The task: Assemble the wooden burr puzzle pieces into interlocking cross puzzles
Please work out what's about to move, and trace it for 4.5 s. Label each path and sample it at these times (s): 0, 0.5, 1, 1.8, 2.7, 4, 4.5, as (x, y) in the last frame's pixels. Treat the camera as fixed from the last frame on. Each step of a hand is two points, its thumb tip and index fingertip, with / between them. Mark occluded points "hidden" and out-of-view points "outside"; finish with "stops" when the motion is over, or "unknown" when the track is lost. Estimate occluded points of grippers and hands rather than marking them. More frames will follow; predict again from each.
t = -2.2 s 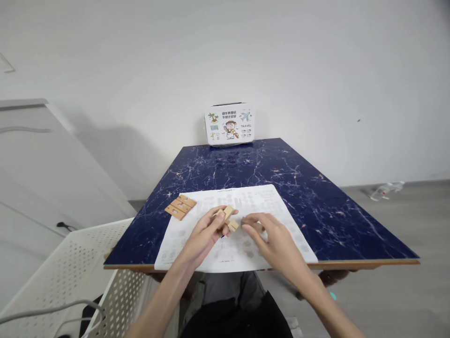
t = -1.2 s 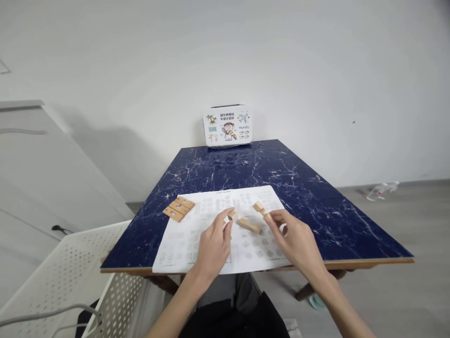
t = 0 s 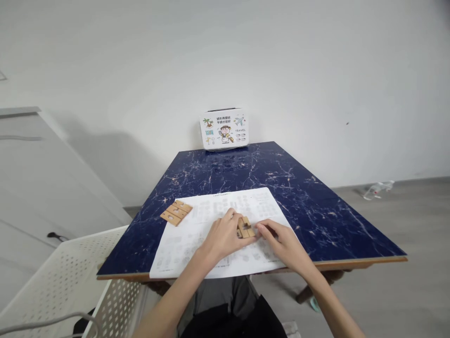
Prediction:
small pale wooden bar: (243, 228) (195, 195) (190, 199) stops
small pale notched wooden block: (238, 231) hidden hidden (187, 203) stops
small pale notched wooden block: (248, 226) (200, 195) (195, 197) stops
left hand: (257, 237)/(244, 225) (205, 201)/(195, 198) (199, 201)/(188, 191) (163, 228)/(155, 242) (163, 229)/(160, 234) (161, 228)/(157, 233) (184, 217)/(171, 205)

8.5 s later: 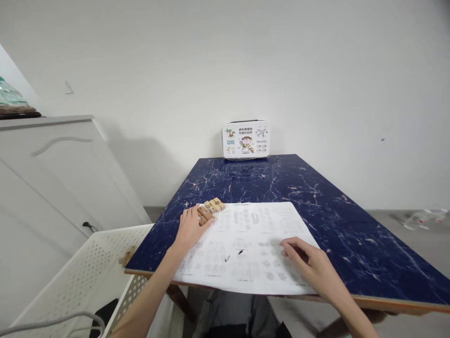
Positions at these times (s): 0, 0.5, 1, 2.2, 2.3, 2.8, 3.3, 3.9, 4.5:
flat brown notched wooden piece: (202, 217) (202, 217) (202, 217) (202, 217) (202, 217) (202, 217) (202, 217) (202, 217) (205, 226)
flat brown wooden piece marked 3: (205, 212) (205, 212) (205, 212) (205, 212) (205, 212) (205, 212) (205, 212) (205, 212) (211, 222)
left hand: (211, 220)/(202, 206) (212, 220)/(199, 205) (212, 221)/(199, 206) (212, 221)/(200, 207) (211, 221)/(200, 208) (212, 221)/(202, 207) (212, 220)/(202, 207) (212, 221)/(201, 206) (215, 231)/(205, 214)

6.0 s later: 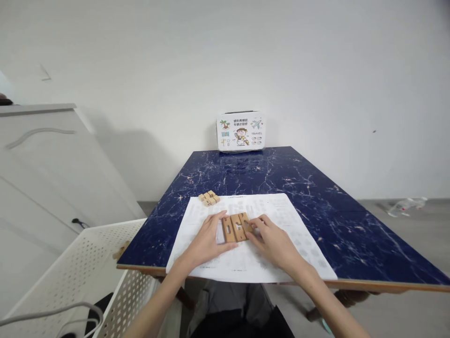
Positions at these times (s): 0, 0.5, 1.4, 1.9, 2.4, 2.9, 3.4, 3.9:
flat brown slotted wooden piece: (228, 230) (229, 230) (234, 232) (243, 242) (246, 250) (250, 257) (251, 258) (268, 229)
flat brown wooden piece marked 3: (246, 224) (250, 226) (250, 234) (250, 242) (243, 246) (242, 251) (244, 250) (262, 227)
right hand: (250, 233)/(249, 228) (256, 234)/(255, 229) (258, 234)/(266, 250) (259, 242)/(269, 257) (257, 249)/(256, 265) (254, 254)/(249, 269) (255, 253)/(253, 268) (273, 231)/(275, 247)

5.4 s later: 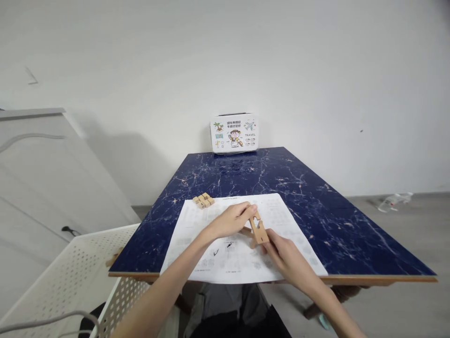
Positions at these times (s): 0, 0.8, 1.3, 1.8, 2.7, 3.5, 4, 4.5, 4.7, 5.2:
flat brown slotted wooden piece: (256, 238) (260, 240) (255, 233) (253, 235) (261, 217) (280, 195) stops
flat brown notched wooden piece: (258, 228) (258, 238) (255, 237) (253, 241) (261, 222) (280, 199) stops
flat brown wooden piece marked 3: (251, 234) (251, 237) (251, 233) (250, 235) (262, 218) (281, 196) stops
small pale wooden bar: (203, 201) (203, 201) (203, 201) (203, 201) (203, 201) (207, 201) (242, 235) stops
small pale notched wooden block: (198, 203) (198, 203) (198, 203) (198, 203) (198, 203) (220, 222) (236, 238) (232, 235) (230, 233) (228, 230)
small pale notched wooden block: (208, 199) (208, 199) (208, 199) (208, 199) (208, 199) (211, 200) (248, 234) (245, 236) (246, 236) (253, 235)
left hand: (257, 206)/(251, 221) (268, 221)/(268, 226) (259, 249)/(263, 217) (257, 260)/(261, 225) (237, 235)/(234, 205) (219, 204)/(212, 200) (258, 251)/(251, 224) (241, 252)/(240, 227) (239, 252)/(237, 225) (235, 244)/(231, 219)
right hand: (264, 240)/(262, 247) (264, 245)/(261, 250) (264, 243)/(260, 247) (264, 243)/(262, 249) (274, 222)/(277, 231) (290, 197)/(293, 200) (257, 240)/(254, 236) (247, 252)/(244, 225) (248, 249)/(244, 225) (254, 247)/(251, 224)

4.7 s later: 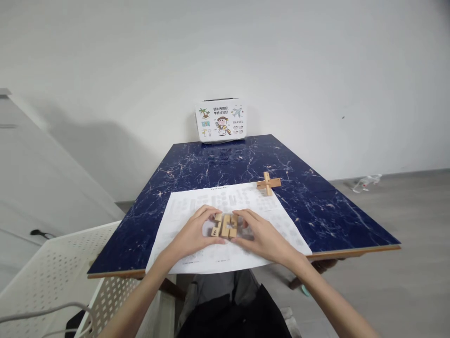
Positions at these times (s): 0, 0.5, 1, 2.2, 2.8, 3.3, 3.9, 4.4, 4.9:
small pale notched wooden block: (217, 224) (215, 221) (214, 225) hidden (243, 221) (230, 218) (214, 213) (219, 219) (220, 223)
small pale notched wooden block: (233, 225) (240, 224) (241, 226) (243, 213) (258, 206) (258, 206) (252, 211) (229, 219) (218, 225)
left hand: (227, 242)/(224, 216) (223, 235)/(218, 210) (217, 238)/(215, 212) (244, 236)/(241, 202) (249, 236)/(247, 209) (239, 232)/(231, 206) (222, 224)/(215, 204) (227, 231)/(221, 209) (227, 233)/(224, 213)
right hand: (236, 238)/(232, 215) (242, 236)/(238, 214) (245, 240)/(239, 214) (241, 224)/(236, 227) (260, 214)/(254, 219) (264, 213)/(258, 221) (262, 214)/(254, 218) (243, 214)/(234, 219) (226, 213)/(230, 226)

